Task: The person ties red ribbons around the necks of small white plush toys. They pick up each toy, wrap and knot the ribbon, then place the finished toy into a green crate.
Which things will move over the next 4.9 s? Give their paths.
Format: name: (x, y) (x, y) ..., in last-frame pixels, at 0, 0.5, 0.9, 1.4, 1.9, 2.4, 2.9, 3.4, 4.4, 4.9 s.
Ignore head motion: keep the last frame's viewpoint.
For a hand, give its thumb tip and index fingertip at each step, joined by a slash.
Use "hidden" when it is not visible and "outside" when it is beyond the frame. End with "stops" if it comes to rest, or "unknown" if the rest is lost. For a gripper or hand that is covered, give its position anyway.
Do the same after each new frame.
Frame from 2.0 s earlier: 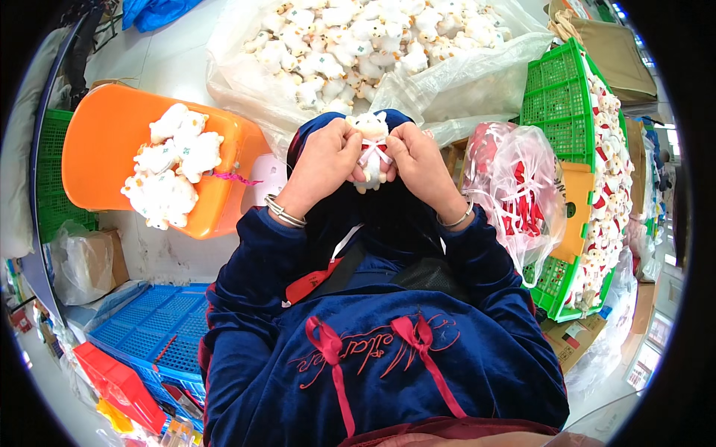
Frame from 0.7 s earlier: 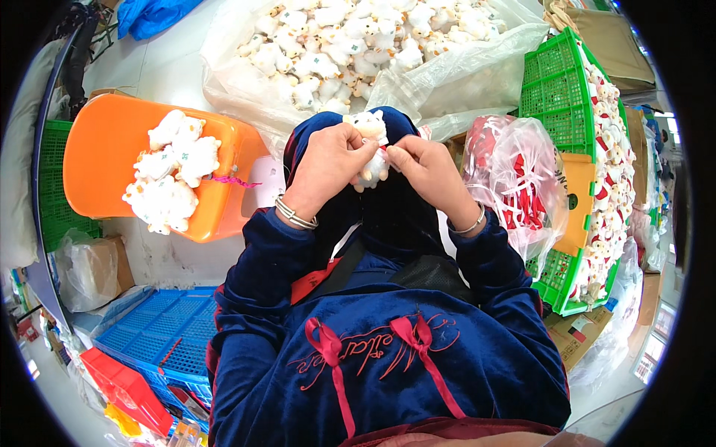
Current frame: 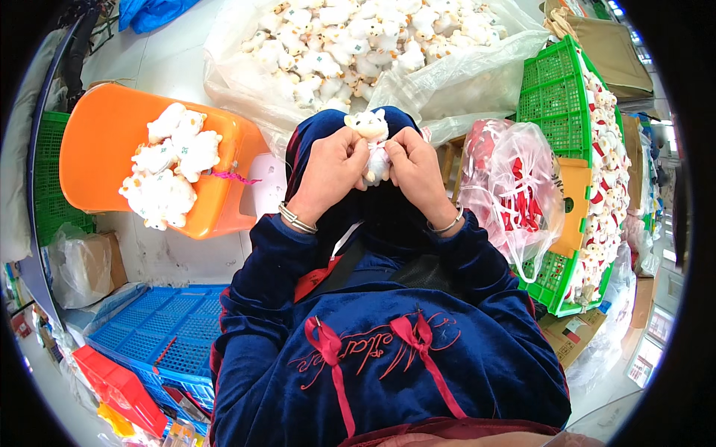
red ribbon with white ties: (376, 146) (374, 154) (375, 147) (374, 148) (371, 146) (367, 153) (369, 155) (368, 156) (359, 166) (364, 162)
left hand: (367, 140)/(365, 152) (360, 143)/(368, 162) (370, 154)/(365, 161) (365, 159)/(360, 164) (365, 147)/(357, 147) (361, 147)/(348, 153) (364, 158)/(357, 158) (363, 159)/(357, 160) (367, 174)/(359, 186) (360, 169)/(350, 171)
right hand: (386, 143)/(388, 151) (385, 145)/(386, 152) (384, 148)/(379, 149) (382, 145)/(379, 149) (375, 142)/(376, 152) (373, 153)/(376, 162) (374, 158)/(376, 164) (372, 158)/(376, 164) (368, 165)/(379, 169) (367, 168)/(382, 169)

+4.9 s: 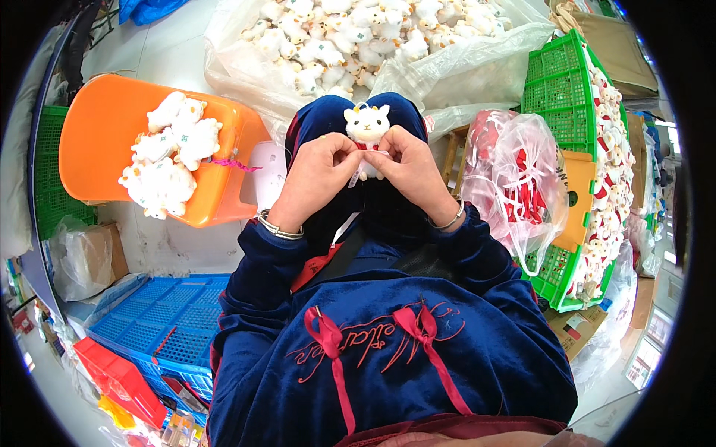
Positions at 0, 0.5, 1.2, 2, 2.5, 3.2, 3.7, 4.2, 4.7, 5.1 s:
white plush alpaca toy: (367, 139) (367, 134) (368, 137) (366, 138) (365, 138) (363, 137) (366, 142) (365, 144) (368, 141) (417, 126)
red ribbon with white ties: (366, 149) (370, 145) (359, 143) (366, 143) (371, 142) (367, 141) (368, 149) (367, 153) (370, 146) (418, 125)
left hand: (361, 155)/(351, 157) (359, 140)/(359, 140) (377, 147)/(358, 135) (346, 144)/(341, 137) (361, 138)/(358, 148) (360, 142)/(356, 145) (358, 153)/(355, 156) (366, 157)/(359, 162) (360, 186)/(348, 151) (361, 181)/(359, 143)
right hand: (368, 155)/(384, 156) (369, 152)/(382, 151) (380, 145)/(381, 151) (387, 134)/(382, 141) (379, 135)/(381, 145) (374, 142)/(380, 147) (380, 148)/(384, 154) (381, 145)/(381, 153) (394, 136)/(387, 135) (418, 138)/(422, 120)

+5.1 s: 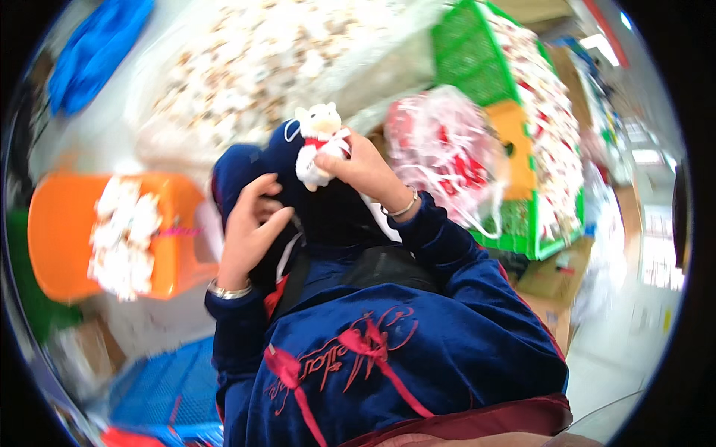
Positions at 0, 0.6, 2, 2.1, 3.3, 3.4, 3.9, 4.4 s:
red ribbon with white ties: hidden hidden (511, 113) (507, 113) (298, 164) (288, 165) (291, 201) (329, 150)
left hand: (286, 213)/(274, 179) (259, 200)/(263, 189) (258, 198)/(263, 190) (258, 198)/(263, 189) (278, 180)/(291, 197) (273, 182)/(287, 196) (275, 204)/(281, 213) (161, 227)/(144, 221)
right hand: (323, 155)/(325, 136) (439, 148)/(440, 148) (539, 116)/(530, 111) (546, 118)/(538, 112) (382, 73)/(365, 70) (378, 71)/(366, 65) (294, 194)/(303, 196) (335, 135)/(336, 151)

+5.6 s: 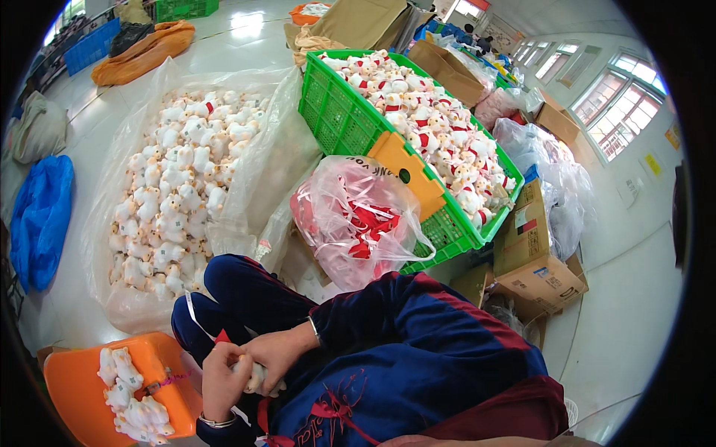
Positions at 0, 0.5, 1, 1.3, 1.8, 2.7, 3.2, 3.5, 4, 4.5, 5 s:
red ribbon with white ties: (224, 340) (227, 342) (216, 331) hidden hidden (228, 328) (227, 326) (227, 324) (226, 322) (239, 300) (246, 293)
white plush alpaca toy: (258, 378) (257, 364) (246, 354) (240, 346) (236, 340) (221, 318) (218, 323) (219, 319) (227, 313) (228, 309) (231, 307)
left hand: (240, 357)/(236, 356) (234, 360)/(237, 344) (213, 344)/(210, 341) (235, 352)/(232, 341) (234, 349)/(230, 341) (217, 323)/(219, 322) (216, 330)/(217, 334) (214, 327)/(214, 334) (225, 322)/(218, 325) (231, 313)/(225, 320) (232, 310)/(226, 317)
right hand: (266, 391)/(243, 375) (269, 380)/(248, 369) (262, 373)/(226, 347) (244, 359)/(227, 335) (240, 351)/(232, 328) (228, 326)/(228, 308) (236, 318)/(235, 311) (232, 312)/(232, 306) (245, 308)/(246, 304) (241, 299)/(244, 297) (238, 230)/(241, 234)

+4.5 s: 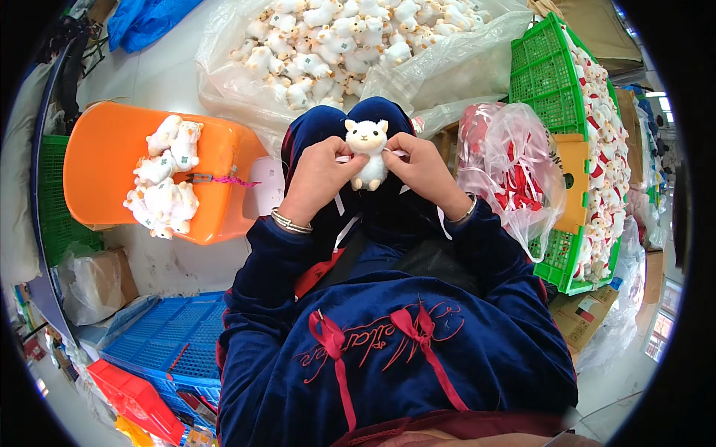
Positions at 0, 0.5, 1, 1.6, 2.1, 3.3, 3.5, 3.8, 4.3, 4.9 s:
red ribbon with white ties: (380, 153) (393, 152) (388, 148) (376, 150) (361, 145) (359, 130) (366, 123) (376, 134) (365, 138) (339, 137)
left hand: (363, 159)/(348, 160) (367, 157)/(350, 158) (367, 156)/(349, 157) (359, 160)/(350, 162) (351, 152)/(344, 160) (365, 147)/(371, 130) (371, 139)/(369, 131) (370, 138)/(370, 132) (360, 146)/(359, 143) (350, 146)/(349, 143)
right hand: (385, 153)/(386, 153) (436, 93)/(429, 97) (390, 154)/(392, 158) (373, 158)/(380, 158) (363, 147)/(367, 143) (372, 141)/(373, 138) (372, 130)/(371, 129) (388, 123)/(383, 114) (395, 139)/(394, 132) (355, 103)/(356, 119)

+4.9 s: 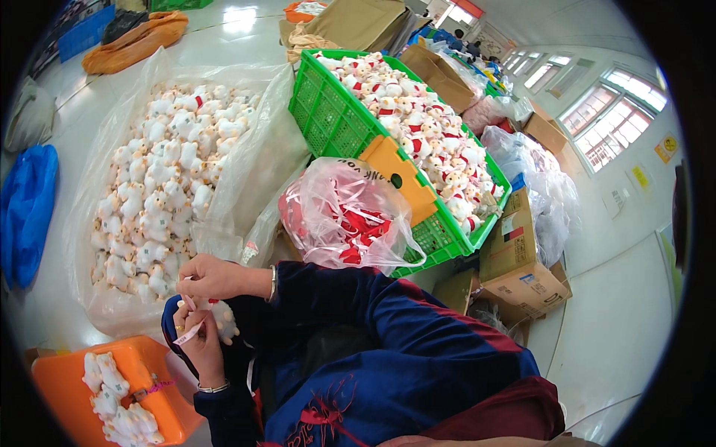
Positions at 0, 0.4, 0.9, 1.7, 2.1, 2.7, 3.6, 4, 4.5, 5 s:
red ribbon with white ties: (194, 316) (206, 302) (193, 313) (193, 314) (192, 316) (183, 318) (208, 315) (210, 306) (204, 309) (212, 317)
left hand: (208, 314)/(205, 313) (204, 313)/(201, 310) (199, 313)/(194, 310) (195, 308)/(194, 309) (197, 309)/(195, 309) (188, 311)/(188, 308) (211, 311)/(208, 310) (213, 313)/(208, 308) (202, 321)/(198, 318) (216, 329)/(215, 320)
right hand: (182, 289)/(192, 297) (183, 274)/(194, 283) (205, 303)/(211, 303) (206, 319)/(202, 320) (201, 312)/(211, 314) (199, 314)/(201, 304) (215, 300)/(217, 294) (204, 281)/(210, 289) (207, 290)/(207, 285) (213, 315)/(207, 308)

